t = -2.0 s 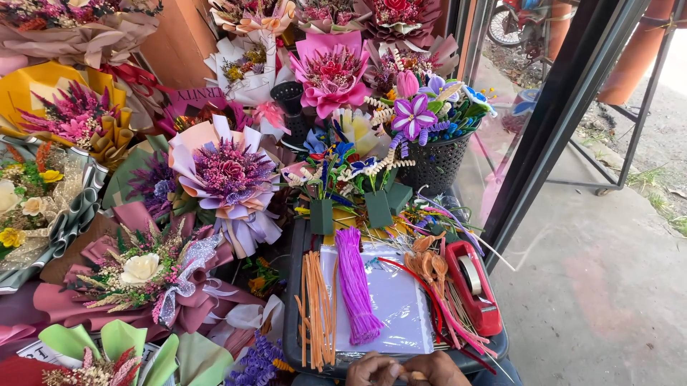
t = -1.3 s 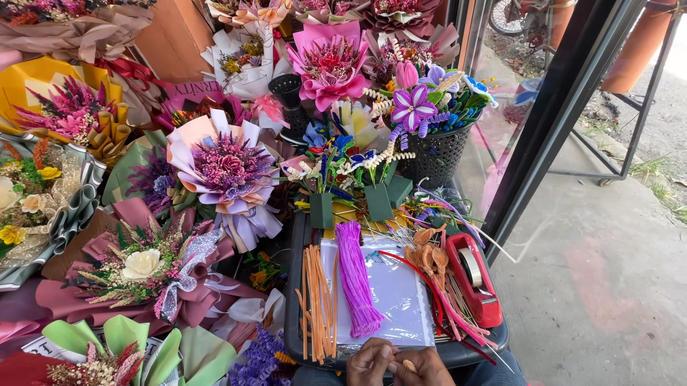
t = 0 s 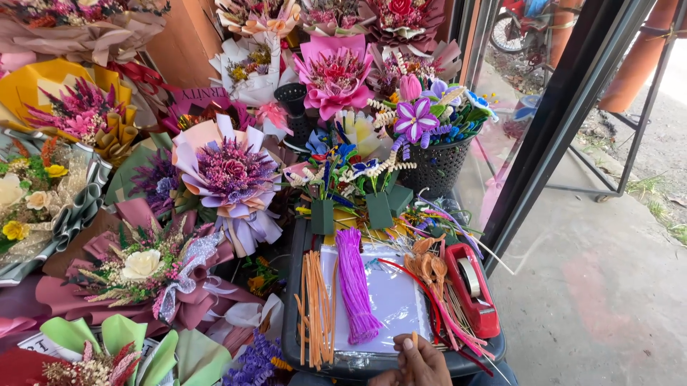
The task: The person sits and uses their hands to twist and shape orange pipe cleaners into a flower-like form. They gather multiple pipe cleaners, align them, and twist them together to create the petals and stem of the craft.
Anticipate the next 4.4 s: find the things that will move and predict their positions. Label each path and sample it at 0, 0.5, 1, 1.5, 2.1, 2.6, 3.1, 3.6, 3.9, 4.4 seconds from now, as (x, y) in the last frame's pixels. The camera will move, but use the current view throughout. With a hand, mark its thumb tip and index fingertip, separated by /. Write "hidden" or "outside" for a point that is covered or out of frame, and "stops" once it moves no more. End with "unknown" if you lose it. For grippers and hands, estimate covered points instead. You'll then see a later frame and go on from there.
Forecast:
short orange pipe cleaner bunch: (413, 354) (386, 348) (382, 351) (406, 371) (405, 374) (411, 371) (394, 330) (402, 308) (402, 306) (395, 310)
right hand: (408, 339)/(395, 340) (392, 363)/(388, 354) (390, 367)/(384, 357) (406, 350)/(405, 355) (407, 347)/(405, 350) (411, 341)/(412, 344) (402, 338)/(400, 333) (408, 319)/(409, 311) (405, 319)/(405, 315) (403, 322)/(402, 318)

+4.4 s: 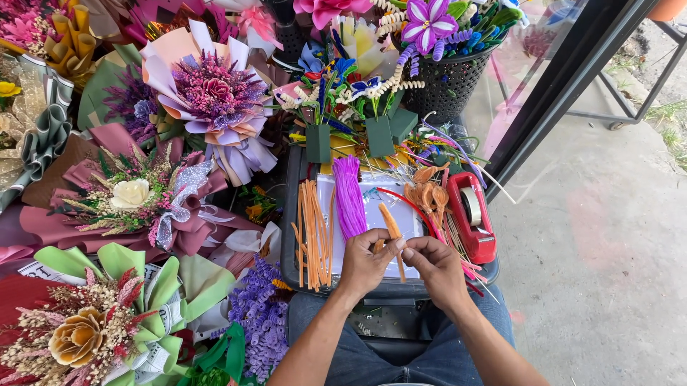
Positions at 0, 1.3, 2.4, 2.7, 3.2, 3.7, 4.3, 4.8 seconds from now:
short orange pipe cleaner bunch: (395, 238) (396, 248) (403, 239) (402, 243) (382, 249) (385, 249) (390, 260) (382, 268)
left hand: (406, 239)/(405, 238) (395, 254)/(399, 251) (395, 248)/(398, 248) (404, 248)/(408, 252) (386, 253)/(391, 257) (389, 259)/(389, 261) (385, 252)/(389, 247) (383, 250)/(388, 257)
right hand: (403, 250)/(402, 246) (417, 243)/(409, 244) (409, 231)/(407, 232) (403, 233)/(402, 235) (391, 266)/(382, 243) (392, 265)/(389, 249) (396, 269)/(391, 256) (388, 276)/(382, 271)

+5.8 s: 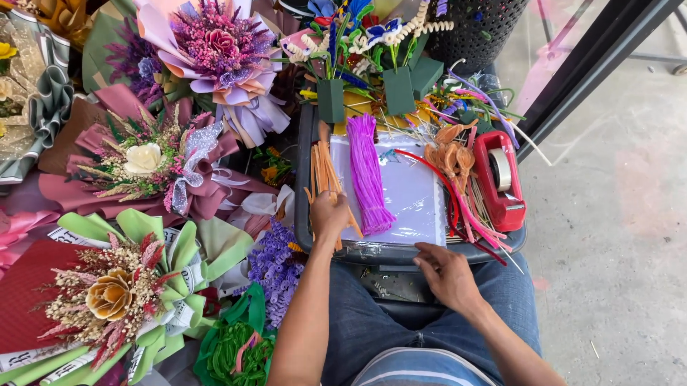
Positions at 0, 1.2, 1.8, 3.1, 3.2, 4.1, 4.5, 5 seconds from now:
short orange pipe cleaner bunch: (346, 211) (402, 233) (384, 215) (410, 229) (412, 230) (413, 252) stops
long orange pipe cleaner: (327, 177) (450, 242) (455, 238) (410, 229) (412, 229) stops
left hand: (348, 198)/(343, 200) (411, 236)/(412, 231) (381, 213)/(388, 215) (408, 232)/(414, 242) (413, 237)/(418, 246) (415, 242)/(420, 251) (414, 241)/(419, 248) (415, 240)/(415, 245)
right hand: (416, 260)/(415, 244) (415, 247)/(418, 241) (435, 232)/(442, 214) (420, 242)/(416, 237) (418, 237)/(415, 236) (419, 233)/(415, 231) (417, 235)/(417, 234) (418, 234)/(414, 237)

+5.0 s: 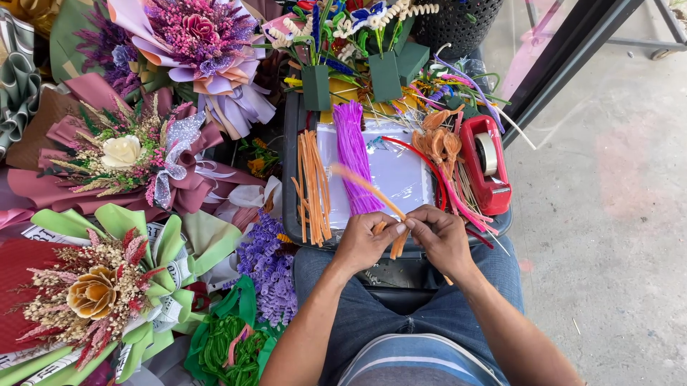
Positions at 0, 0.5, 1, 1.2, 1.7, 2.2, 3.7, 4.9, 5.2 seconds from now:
short orange pipe cleaner bunch: (398, 238) (391, 248) (393, 239) (396, 235) (399, 232) (403, 225) (400, 239) (402, 246) (401, 251)
long orange pipe cleaner: (403, 218) (391, 232) (397, 225) (405, 219) (407, 219) (417, 214) (397, 221) (393, 225) (393, 227)
left hand: (403, 226)/(403, 231) (380, 190)/(394, 182) (389, 206)/(393, 200) (379, 204)/(383, 204) (376, 206)/(376, 202) (371, 206)/(370, 202) (395, 222)/(397, 221) (394, 234)/(391, 253) (396, 233)/(391, 252)
right hand: (406, 219)/(402, 223) (399, 234)/(391, 238) (403, 228)/(398, 230) (411, 223)/(405, 227) (411, 218)/(406, 225) (420, 213)/(414, 215) (402, 223)/(399, 223) (398, 228)/(395, 225) (401, 229)/(396, 227)

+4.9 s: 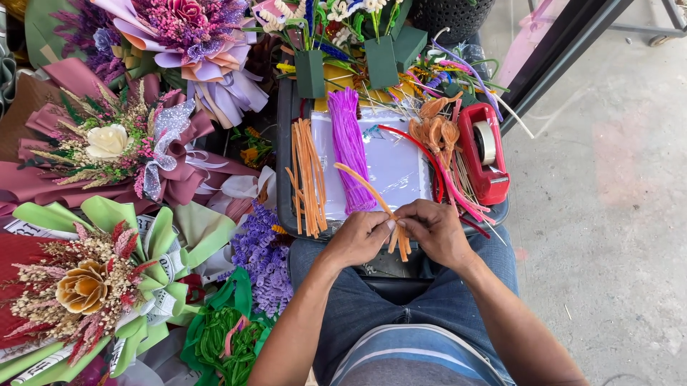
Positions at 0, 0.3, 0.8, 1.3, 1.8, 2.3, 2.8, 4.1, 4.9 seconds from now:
short orange pipe cleaner bunch: (400, 238) (399, 242) (396, 243) (382, 237) (386, 264) (390, 269) (388, 271) (406, 257) (395, 246)
long orange pipe cleaner: (392, 217) (392, 219) (391, 218) (378, 216) (402, 227) (413, 215) (417, 218) (421, 175) (408, 179)
left hand: (392, 226)/(389, 245) (394, 224)/(389, 243) (395, 225)/(390, 245) (382, 216)/(378, 234) (396, 237)/(398, 252) (403, 246)/(402, 261) (400, 249)/(403, 260) (404, 216)/(409, 236) (401, 212)/(406, 218)
right hand: (397, 219)/(394, 216) (399, 220)/(395, 218) (402, 224)/(398, 221) (418, 236)/(412, 228) (441, 183)/(440, 179) (422, 162)/(414, 169) (428, 165)/(419, 172) (419, 176)/(407, 180) (399, 197)/(395, 204)

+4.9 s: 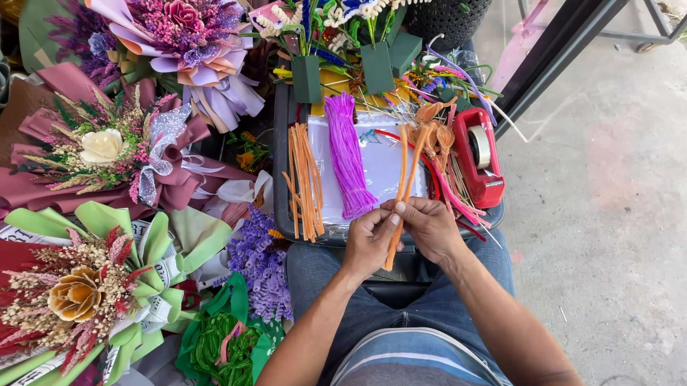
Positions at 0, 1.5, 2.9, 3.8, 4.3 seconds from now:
short orange pipe cleaner bunch: (392, 249) (390, 233) (377, 231) (386, 228) (384, 225)
long orange pipe cleaner: (405, 182) (425, 187) (430, 217) (409, 262) (400, 199)
left hand: (398, 215)/(403, 221) (395, 220)/(396, 221) (393, 229)/(401, 227) stops
right hand: (396, 200)/(391, 207) (398, 204)/(396, 211) (397, 224)/(400, 230) (400, 225)/(403, 237) (395, 215)/(405, 234)

